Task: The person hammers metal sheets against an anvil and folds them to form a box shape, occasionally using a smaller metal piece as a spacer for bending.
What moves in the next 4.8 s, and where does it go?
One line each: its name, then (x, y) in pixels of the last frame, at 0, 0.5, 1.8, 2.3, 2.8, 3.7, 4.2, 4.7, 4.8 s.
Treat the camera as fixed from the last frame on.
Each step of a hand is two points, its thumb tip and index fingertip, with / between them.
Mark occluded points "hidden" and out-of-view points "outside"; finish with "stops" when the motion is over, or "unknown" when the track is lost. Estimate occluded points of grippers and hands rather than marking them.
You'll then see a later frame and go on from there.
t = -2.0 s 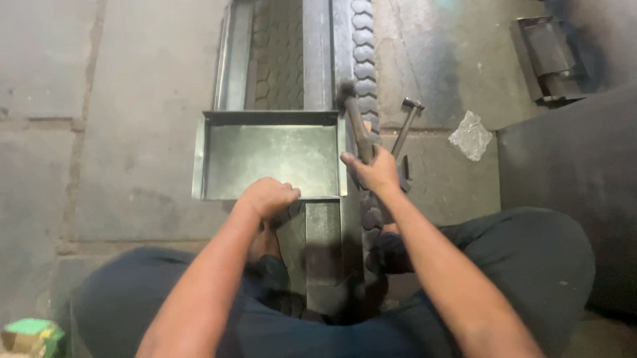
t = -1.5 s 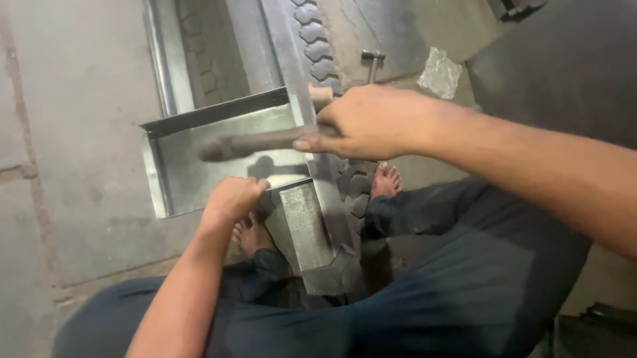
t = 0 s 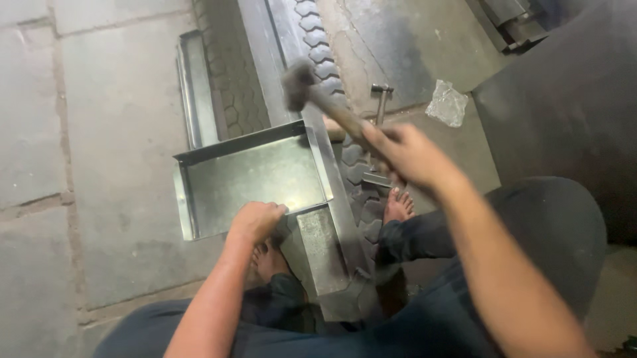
folded sheet metal box: (253, 181) (259, 160) (270, 217) (260, 225) (276, 195) (237, 210) stops
large ball-peen hammer: (343, 119) (369, 205) hidden hidden (376, 237) (376, 237) (376, 237) (374, 232) (370, 216)
left hand: (272, 215)/(276, 215) (264, 224)/(254, 209) (201, 170)/(267, 151) (227, 170)/(283, 161) (267, 259)/(240, 164) (226, 221)/(245, 180) (278, 203)/(293, 170) (276, 207)/(291, 175) (275, 208)/(289, 176)
right hand: (363, 128)/(361, 153) (365, 211)/(379, 218) (304, 300)/(297, 283) (289, 339)/(298, 320) (281, 194)/(269, 191) (320, 218)/(324, 183) (355, 194)/(349, 182) (349, 219)/(362, 220) (360, 205)/(366, 208)

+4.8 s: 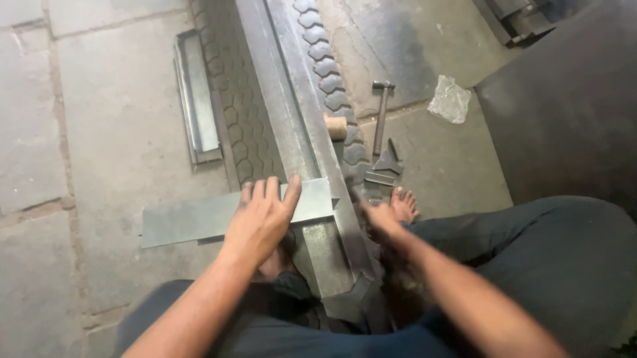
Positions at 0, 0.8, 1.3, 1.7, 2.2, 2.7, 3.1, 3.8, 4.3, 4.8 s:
folded sheet metal box: (237, 214) (243, 199) (243, 202) (284, 184) (307, 176) (299, 202) (307, 196) (333, 93) (340, 89) (341, 85)
large ball-peen hammer: (373, 214) (399, 192) (380, 205) (387, 188) hidden hidden hidden (382, 226) (376, 208) (374, 181)
left hand: (279, 209)/(293, 176) (286, 193)/(299, 165) (286, 195)/(301, 169) (258, 187)/(259, 144) (237, 178)/(228, 151) (215, 159)/(201, 152) (230, 172)/(146, 124) (337, 123)/(290, 59) (350, 106)/(308, 74) (351, 98)/(317, 80)
right hand: (363, 202)/(369, 205) (406, 213)/(390, 166) (384, 216)/(370, 177) (384, 192)/(399, 178) (390, 156)/(393, 133) (353, 224)/(346, 170) (357, 206)/(355, 154) (404, 135)/(426, 130) (368, 210)/(380, 214) (363, 186)/(372, 198)

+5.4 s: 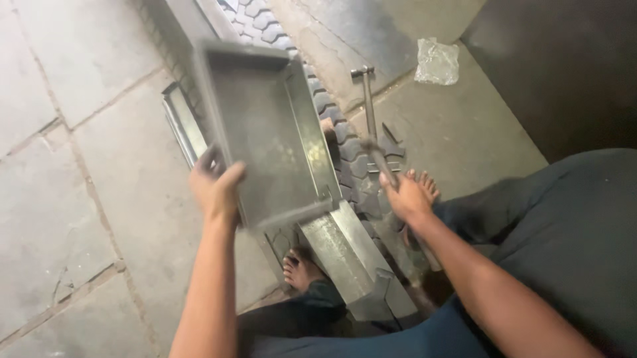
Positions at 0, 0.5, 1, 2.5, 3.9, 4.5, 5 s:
folded sheet metal box: (269, 134) (249, 188) (249, 192) (240, 202) stops
large ball-peen hammer: (391, 179) (362, 239) (362, 239) (390, 211) (209, 222) (92, 240) (140, 207)
wide-bladed steel chisel: (376, 300) (376, 300) (376, 300) (288, 206) (306, 183) (297, 185) (294, 172)
left hand: (240, 161)/(217, 140) (235, 226)/(232, 208) (367, 285)/(337, 269) (301, 204)/(291, 211) (319, 180)/(307, 190) (310, 180)/(304, 189) (305, 169)/(305, 180)
right hand: (380, 179)/(399, 173) (306, 168)/(313, 132) (300, 189)/(314, 136) (361, 208)/(362, 201) (238, 183)/(307, 193) (159, 187)/(245, 202) (194, 175)/(267, 182)

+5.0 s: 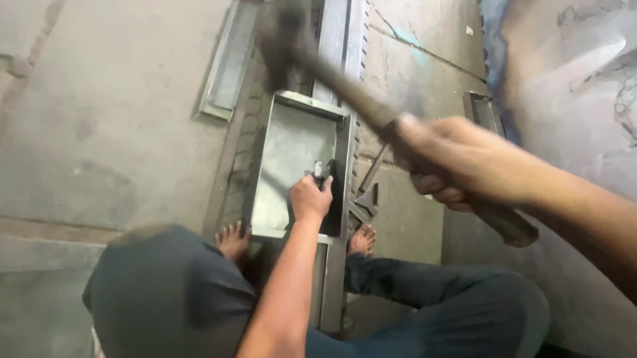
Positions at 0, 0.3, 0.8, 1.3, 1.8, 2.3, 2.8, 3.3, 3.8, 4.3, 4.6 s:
large ball-peen hammer: (383, 119) (379, 165) (383, 157) (393, 86) (369, 56) (372, 131) (414, 230) (318, 240) (364, 253) stops
wide-bladed steel chisel: (323, 173) (328, 168) (329, 152) (328, 149) (328, 140) (327, 140) (319, 163) (304, 160) (303, 163) outside hidden
left hand: (330, 177)/(318, 185) (334, 175)/(323, 182) (334, 158)/(325, 161) (335, 149)/(328, 155) (336, 143)/(329, 150) (336, 139)/(324, 149) (322, 165)/(311, 170) (306, 162)/(293, 163) (301, 160)/(286, 164) (246, 239)/(213, 221) (265, 266)/(217, 234)
right hand: (403, 131)/(419, 176) (371, 158)/(384, 186) (371, 157)/(386, 173) (407, 91)/(416, 139) (404, 92)/(405, 138) (368, 124)/(384, 156) (384, 215)/(380, 225) (303, 241)/(310, 229) (313, 165)/(324, 163) (312, 169)/(317, 161) (318, 168)/(320, 165)

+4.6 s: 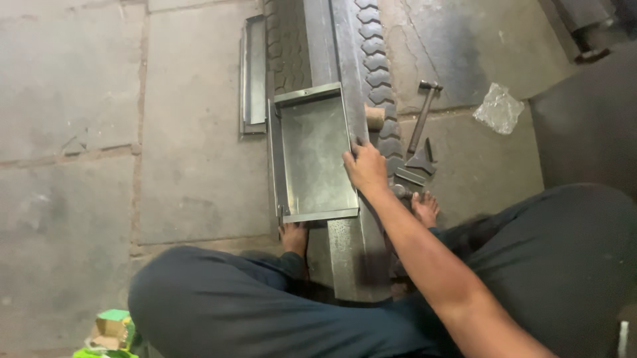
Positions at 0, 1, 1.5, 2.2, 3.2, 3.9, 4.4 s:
folded sheet metal box: (314, 154) (228, 144) (283, 164) (309, 174) (298, 164) (287, 165) (287, 165)
large ball-peen hammer: (400, 214) (400, 214) hidden hidden hidden (415, 217) (434, 188)
wide-bladed steel chisel: hidden hidden hidden hidden (280, 207) (340, 194) (341, 191)
left hand: (278, 242)/(242, 226) (198, 153)/(199, 111) (281, 170)/(240, 157) (284, 175)/(268, 170) (269, 208)/(266, 208) (342, 191)/(331, 198) (344, 186)/(338, 193)
right hand: (346, 154)/(352, 150) (336, 133)/(355, 81) (341, 161)/(346, 164) (348, 186)/(382, 154) (341, 164)/(367, 147) (395, 224)/(412, 223) (425, 182)/(438, 179)

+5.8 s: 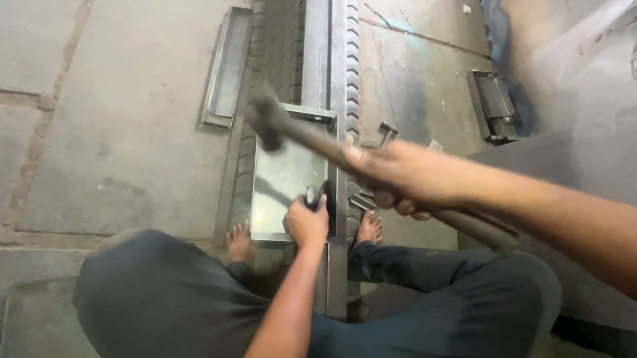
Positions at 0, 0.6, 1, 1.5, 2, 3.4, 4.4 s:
large ball-peen hammer: (363, 169) (350, 118) (370, 127) (365, 140) (358, 158) (309, 47) (339, 234)
wide-bladed steel chisel: (318, 198) (323, 178) (323, 166) (325, 159) (317, 152) (317, 139) (306, 160)
left hand: (324, 195)/(312, 200) (329, 175)/(318, 181) (330, 164)/(318, 166) (335, 157)/(322, 156) (323, 149)/(310, 152) (327, 138)/(319, 153) (310, 153)/(305, 158)
right hand: (358, 154)/(379, 194) (374, 127)/(380, 167) (353, 110)/(375, 145) (351, 136)/(374, 157) (336, 173)/(350, 165) (309, 33)/(332, 79) (334, 234)/(343, 239)

